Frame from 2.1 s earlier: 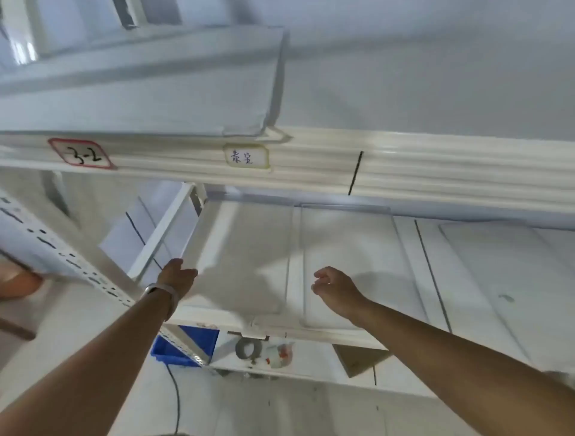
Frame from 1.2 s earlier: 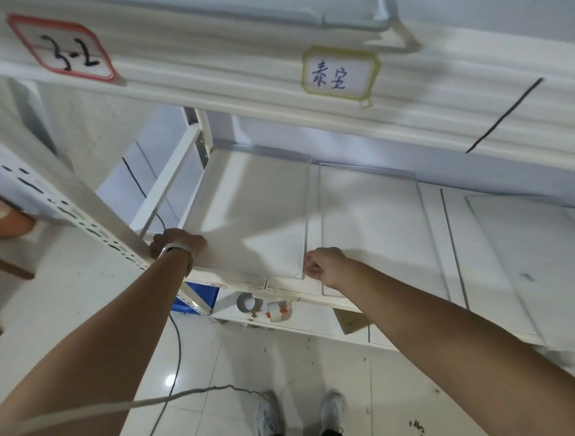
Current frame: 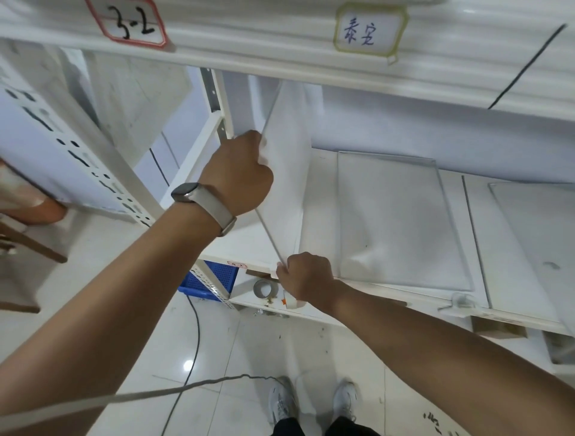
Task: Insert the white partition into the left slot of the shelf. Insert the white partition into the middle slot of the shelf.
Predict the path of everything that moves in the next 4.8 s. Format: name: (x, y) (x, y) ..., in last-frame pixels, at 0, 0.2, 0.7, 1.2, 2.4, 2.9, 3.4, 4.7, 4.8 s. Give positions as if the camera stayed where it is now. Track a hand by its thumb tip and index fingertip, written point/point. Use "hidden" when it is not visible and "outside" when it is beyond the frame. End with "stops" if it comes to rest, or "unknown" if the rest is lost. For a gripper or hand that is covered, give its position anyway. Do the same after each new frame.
translucent white partition: (286, 166) (288, 166) (296, 165) (289, 159) (298, 156) (300, 168) (301, 179) (324, 179) (324, 179)
left hand: (249, 168)/(262, 151) (259, 170)/(269, 148) (274, 168)/(279, 147) (273, 160)/(275, 151) (284, 163)/(288, 145) (287, 172)/(291, 127) (283, 183)/(293, 137) (351, 245)/(332, 246) (363, 248)/(352, 251)
right hand: (281, 262)/(296, 277) (284, 260)/(292, 274) (282, 258)/(289, 272) (286, 259)/(289, 266) (289, 265)/(288, 267) (279, 252)/(288, 262) (290, 274)/(283, 267) (486, 282)/(476, 281) (487, 283)/(476, 282)

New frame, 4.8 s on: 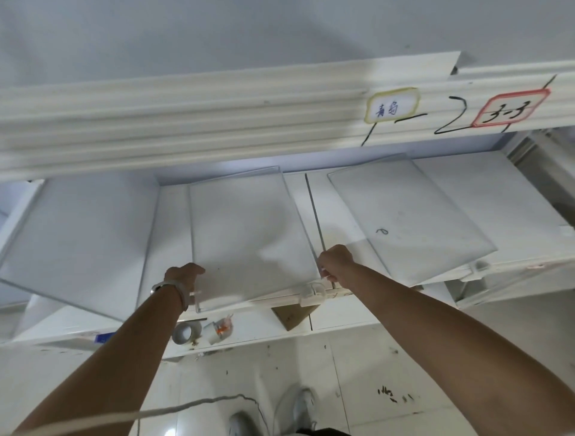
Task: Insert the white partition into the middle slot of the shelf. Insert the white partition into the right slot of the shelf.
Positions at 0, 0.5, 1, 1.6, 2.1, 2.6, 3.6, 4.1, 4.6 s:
translucent white partition: (249, 234) (250, 209) (274, 212) (293, 214) (301, 219) (314, 215) (304, 198) (295, 197) (286, 197)
translucent white partition: (407, 215) (407, 215) (407, 215) (407, 215) (407, 215) (407, 215) (407, 215) (407, 215) (389, 218)
left hand: (206, 273)/(199, 278) (218, 229)/(210, 209) (255, 207)/(259, 189) (290, 200)/(294, 192) (302, 194)/(303, 185) (322, 193)/(318, 174) (321, 200)/(331, 167) unknown
right hand: (325, 266)/(320, 268) (337, 274)/(321, 276) (304, 297)/(324, 299) (315, 291)/(321, 303) (313, 286)/(324, 300) (314, 271)/(322, 283) (315, 267)/(323, 276) (368, 293)/(370, 290) (503, 242)/(494, 237)

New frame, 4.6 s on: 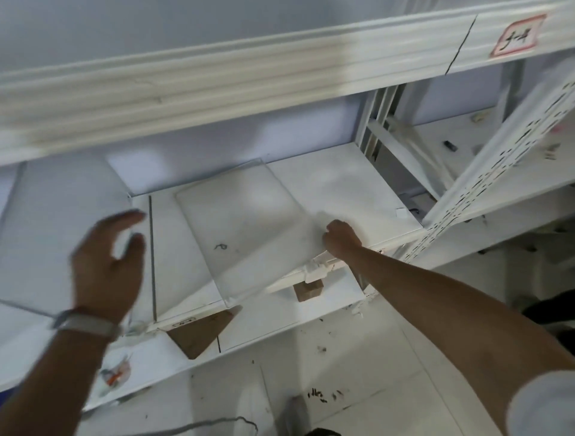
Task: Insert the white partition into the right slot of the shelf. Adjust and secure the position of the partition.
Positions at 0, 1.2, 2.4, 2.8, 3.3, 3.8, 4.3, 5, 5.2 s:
translucent white partition: (249, 227) (254, 187) (302, 183) (317, 177) (313, 176) (312, 175) (307, 182) (300, 189) (300, 189)
left hand: (133, 229)/(126, 213) (239, 191)/(238, 173) (306, 159)/(311, 154) (325, 154)/(324, 150) (319, 155)/(318, 155) (323, 171)/(321, 167) (313, 167)/(314, 170) (98, 387)/(75, 342) outside
right hand: (330, 237)/(329, 232) (338, 250)/(327, 249) (317, 257)/(323, 262) (319, 257)/(326, 267) (317, 237)/(326, 248) (316, 243)/(325, 254) (316, 248)/(326, 255) (307, 371)/(312, 332) outside/(314, 393)

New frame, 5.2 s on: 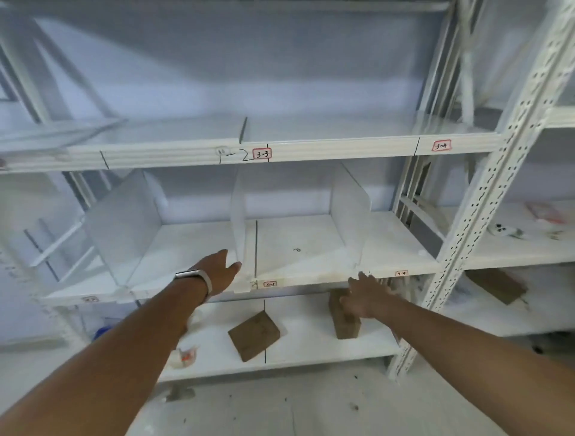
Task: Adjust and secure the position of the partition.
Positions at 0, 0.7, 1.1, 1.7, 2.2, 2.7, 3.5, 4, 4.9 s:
translucent white partition: (350, 214) (350, 214) (350, 214) (350, 214) (350, 214) (351, 222) (349, 225) (352, 224) (360, 224)
left hand: (238, 261)/(224, 250) (238, 324)/(220, 295) (271, 311)/(276, 318) (301, 261)/(306, 262) (345, 255)/(347, 252) (360, 264)/(357, 266) (355, 278)/(356, 277) (361, 276)/(361, 272) (364, 266)/(365, 268)
right hand: (343, 298)/(351, 281) (396, 357)/(396, 331) (400, 342)/(398, 340) (361, 286)/(364, 289) (372, 274)/(368, 278) (361, 265)/(356, 274) (360, 268)/(357, 273) (360, 266)/(360, 277) (369, 268)/(365, 276)

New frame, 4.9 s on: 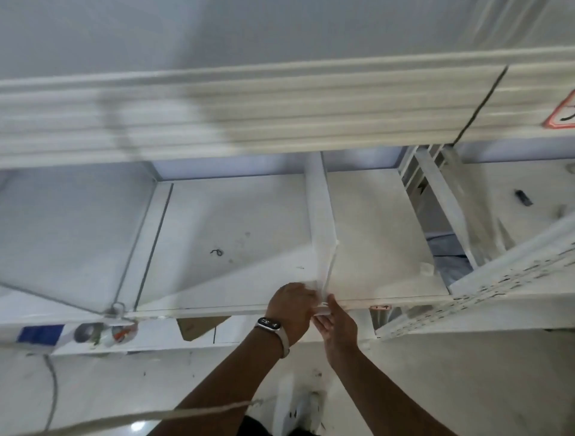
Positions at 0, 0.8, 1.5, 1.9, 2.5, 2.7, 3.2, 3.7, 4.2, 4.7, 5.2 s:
translucent white partition: (67, 229) (67, 229) (67, 229) (78, 226) (76, 227) (78, 228) (84, 229) (94, 226) (90, 228) (81, 225) (81, 225)
translucent white partition: (322, 220) (340, 212) stops
left hand: (313, 304)/(317, 302) (145, 313)/(157, 302) (76, 313)/(84, 296) (94, 310)/(97, 314) (88, 337)/(80, 333) (95, 337)/(84, 333) (104, 337)/(91, 332) (111, 333)/(98, 328) (74, 315)/(90, 318) outside outside
right hand: (325, 298)/(321, 303) (282, 321)/(270, 317) (107, 314)/(109, 325) (110, 307)/(115, 312) (109, 310)/(117, 313) (108, 308)/(120, 313) (114, 308)/(128, 312) (120, 309)/(131, 313) (116, 309)/(134, 315) (129, 326)/(122, 330) outside

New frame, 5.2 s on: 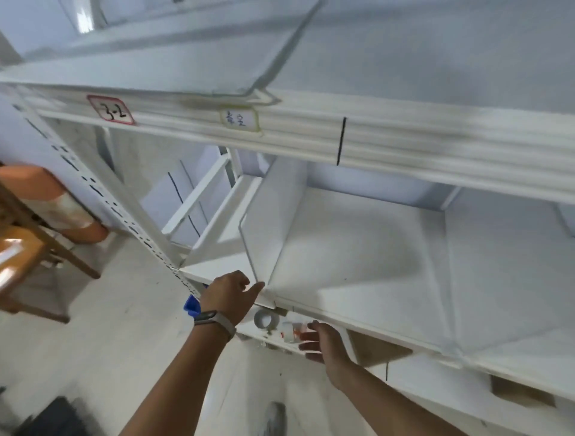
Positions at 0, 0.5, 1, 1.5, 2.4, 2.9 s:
translucent white partition: (274, 214) (277, 216) (277, 213) (277, 212) (303, 219) (300, 222)
left hand: (262, 279)/(249, 286) (262, 295)/(257, 292) (257, 288)/(252, 290) (254, 312)/(248, 308) (278, 295)/(275, 296) (286, 298)/(280, 297)
right hand: (315, 326)/(305, 331) (265, 288)/(253, 302) (263, 293)/(261, 297) (267, 290)/(264, 297) (285, 296)/(282, 301) (358, 333)/(357, 332)

